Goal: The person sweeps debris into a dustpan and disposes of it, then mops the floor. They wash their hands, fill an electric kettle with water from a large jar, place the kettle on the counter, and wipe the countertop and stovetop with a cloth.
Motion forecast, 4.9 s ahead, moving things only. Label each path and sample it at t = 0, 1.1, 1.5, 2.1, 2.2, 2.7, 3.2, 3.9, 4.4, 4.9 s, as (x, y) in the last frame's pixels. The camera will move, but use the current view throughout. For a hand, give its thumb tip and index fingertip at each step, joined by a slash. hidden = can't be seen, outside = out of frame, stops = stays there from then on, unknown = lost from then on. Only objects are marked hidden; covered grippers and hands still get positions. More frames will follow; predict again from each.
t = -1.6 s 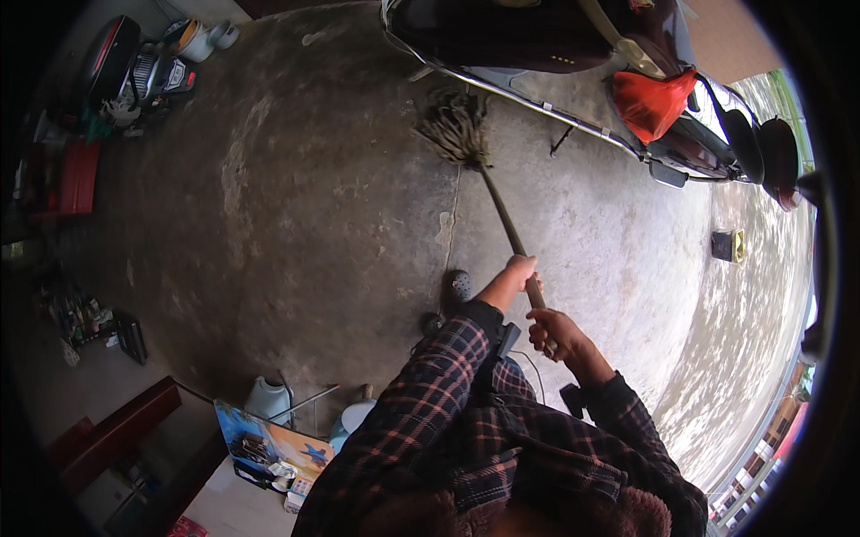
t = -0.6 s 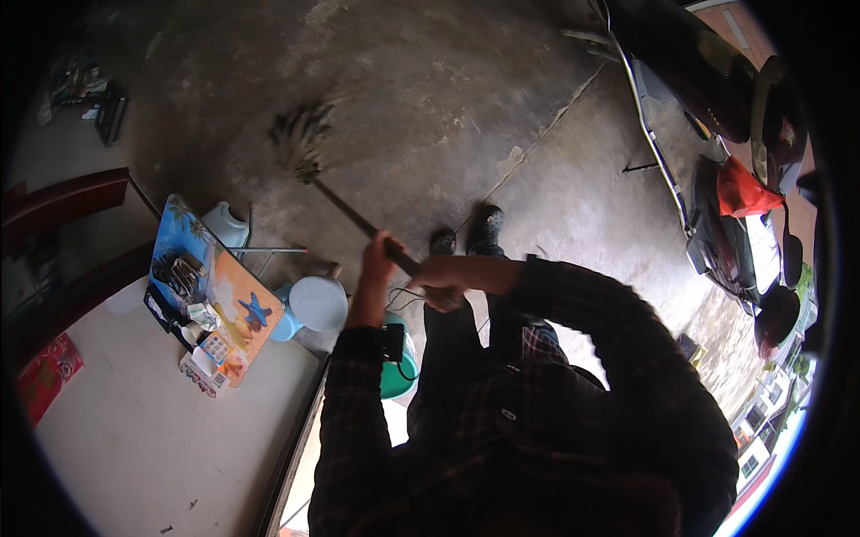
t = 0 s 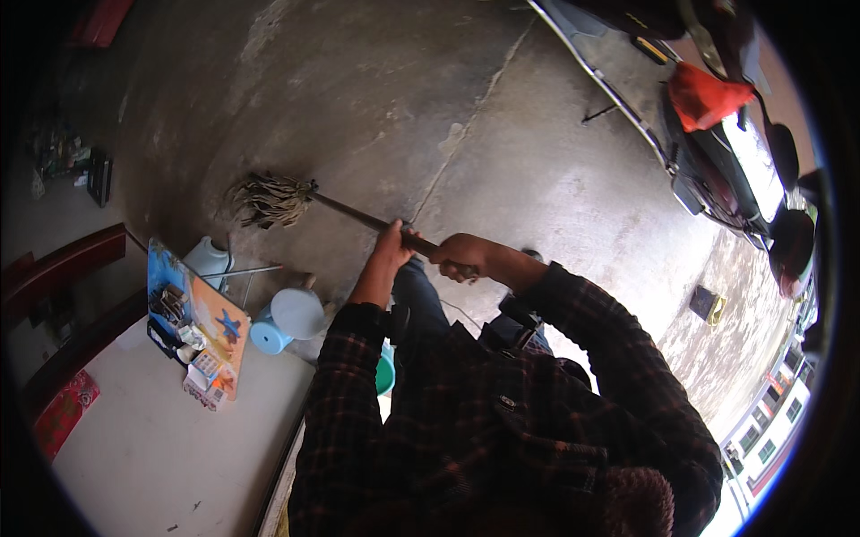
string mop with wooden handle: (332, 204) (554, 260) (412, 313) (486, 284) (521, 273) (647, 285) (650, 327) (514, 394) (576, 381) (645, 308)
left hand: (396, 220)/(404, 228) (597, 299)/(595, 300) (456, 317)/(456, 321) (505, 291)/(506, 297) (538, 294)/(538, 298) (638, 335)/(627, 332) (646, 359)/(645, 360) (543, 384)/(542, 383) (594, 359)/(596, 358) (645, 295)/(644, 297)
right hand: (432, 262)/(446, 269) (617, 375)/(621, 373) (495, 377)/(506, 378) (545, 347)/(554, 350) (575, 347)/(583, 351) (646, 380)/(644, 380) (644, 405)/(646, 406) (574, 420)/(579, 418) (635, 393)/(639, 393) (685, 340)/(686, 341)

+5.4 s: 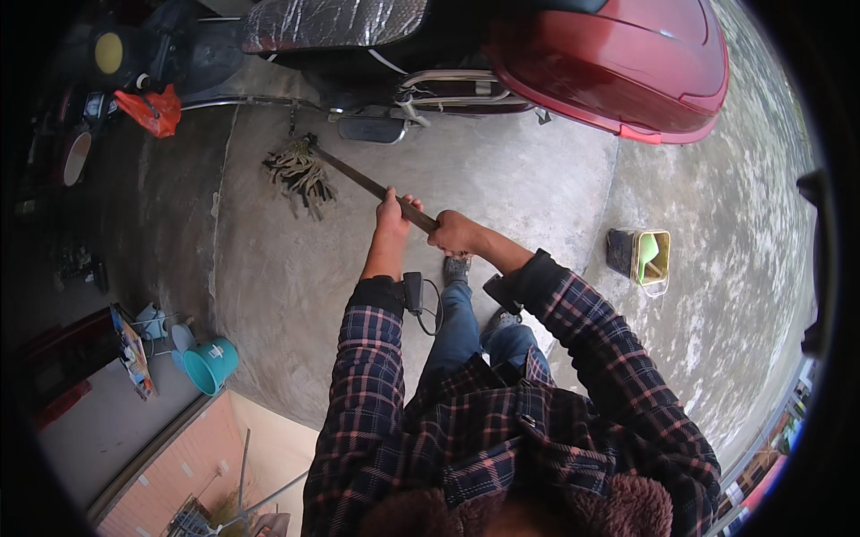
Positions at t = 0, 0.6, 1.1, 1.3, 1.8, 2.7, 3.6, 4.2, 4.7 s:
string mop with wooden handle: (339, 166) (498, 177) (614, 244) (600, 256) (489, 324) (512, 388) (630, 177) (702, 167) (635, 138)
left hand: (390, 188)/(401, 196) (543, 230)/(542, 236) (638, 291)/(634, 291) (635, 289)/(631, 290) (556, 309)/(557, 310) (542, 333)/(544, 329) (644, 188)/(644, 192) (761, 82)/(748, 79) outside
right hand: (435, 242)/(443, 247) (577, 285)/(585, 291) (652, 363)/(656, 361) (657, 366)/(662, 365) (618, 375)/(623, 373) (585, 358)/(577, 351) (727, 220)/(722, 208) (720, 165)/(716, 173) (684, 110)/(681, 118)

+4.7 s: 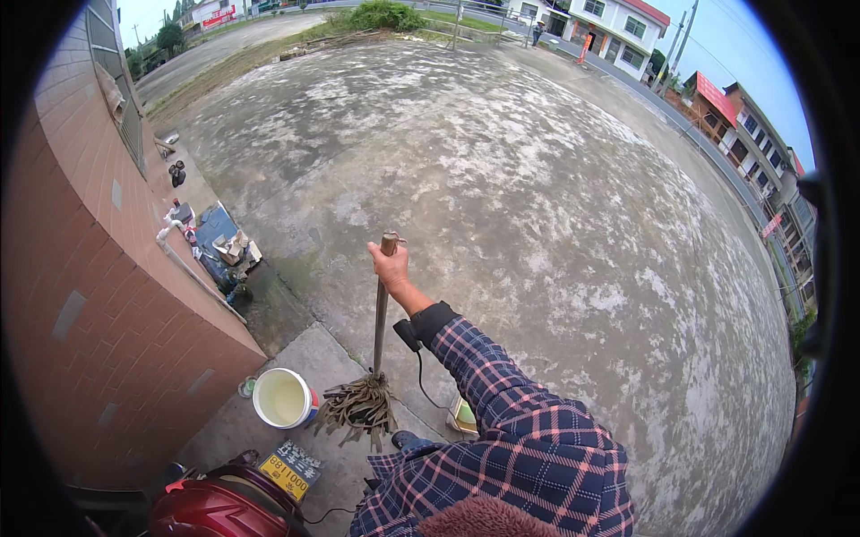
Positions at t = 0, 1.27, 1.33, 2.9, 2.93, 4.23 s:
string mop with wooden handle: (379, 342) (261, 281) (260, 279) hidden hidden hidden
right hand: (370, 245)/(378, 256) (212, 260)/(220, 254) (214, 258)/(221, 252) (319, 502)/(320, 500) (316, 499)/(317, 497) outside

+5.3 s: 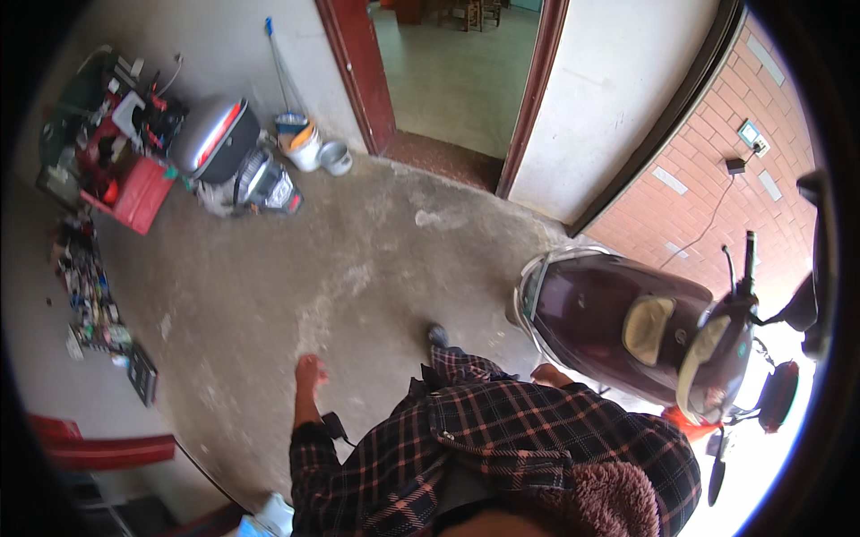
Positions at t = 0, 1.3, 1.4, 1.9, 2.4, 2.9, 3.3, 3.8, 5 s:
left hand: (315, 355)/(317, 357) (335, 144)/(336, 147) (328, 149)/(329, 153) (314, 140)/(314, 142) (430, 59)/(428, 62) (409, 67)/(403, 71) (496, 47)/(495, 49) (478, 38)/(474, 42) (608, 29)/(607, 30)
right hand: (531, 374)/(533, 379) (480, 270)/(481, 275) (487, 249)/(488, 254) (513, 190)/(510, 196) (514, 224)/(508, 229) (565, 133)/(561, 138) (570, 171)/(564, 175) (591, 134)/(590, 138) (645, 67)/(644, 70)

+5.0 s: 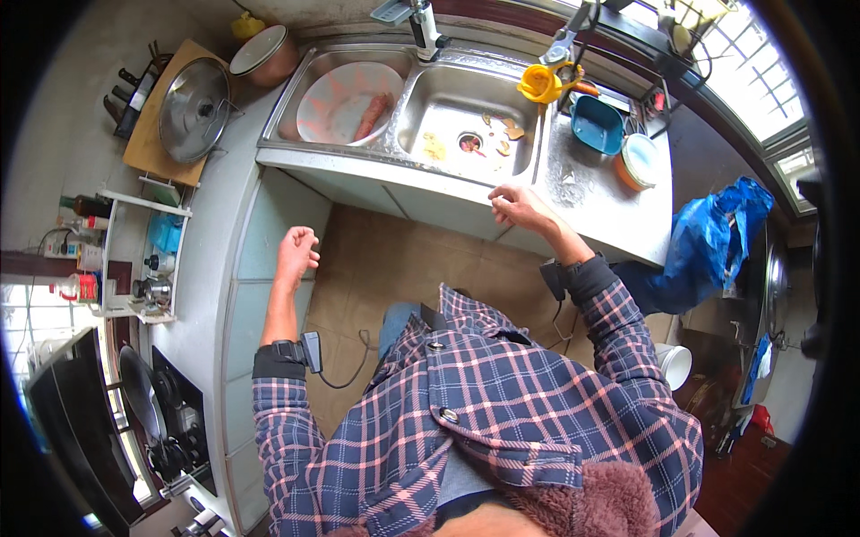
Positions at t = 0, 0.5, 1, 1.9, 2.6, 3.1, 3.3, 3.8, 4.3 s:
left hand: (310, 231)/(312, 233) (371, 139)/(373, 142) (408, 130)/(410, 133) (455, 109)/(472, 116) (467, 113)/(473, 115) (477, 140)/(484, 140) (449, 106)/(456, 114) (461, 106)/(480, 112) (485, 121)/(482, 129)
right hand: (495, 201)/(491, 200) (483, 158)/(486, 165) (470, 110)/(468, 118) (446, 114)/(451, 119) (487, 115)/(470, 111) (473, 121)/(471, 133) (477, 116)/(463, 118) (455, 110)/(462, 111) (463, 145)/(456, 137)

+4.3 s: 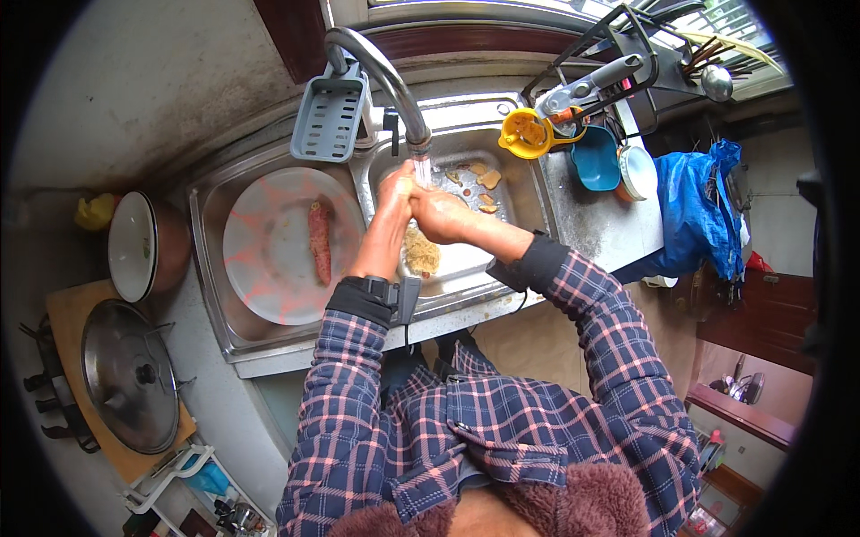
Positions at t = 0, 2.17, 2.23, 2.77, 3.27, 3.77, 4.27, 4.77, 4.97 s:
left hand: (417, 161)/(416, 169) (270, 211)/(278, 204) (323, 216)/(320, 210) (359, 234)/(358, 202) (371, 284)/(351, 273) (433, 492)/(428, 487) outside outside outside
right hand: (408, 210)/(397, 201) (502, 181)/(498, 192) (460, 211)/(458, 212) (465, 216)/(459, 214) (388, 158)/(386, 155) (376, 416)/(371, 406) (382, 500)/(375, 497) (377, 524)/(371, 523) (384, 508)/(375, 504)

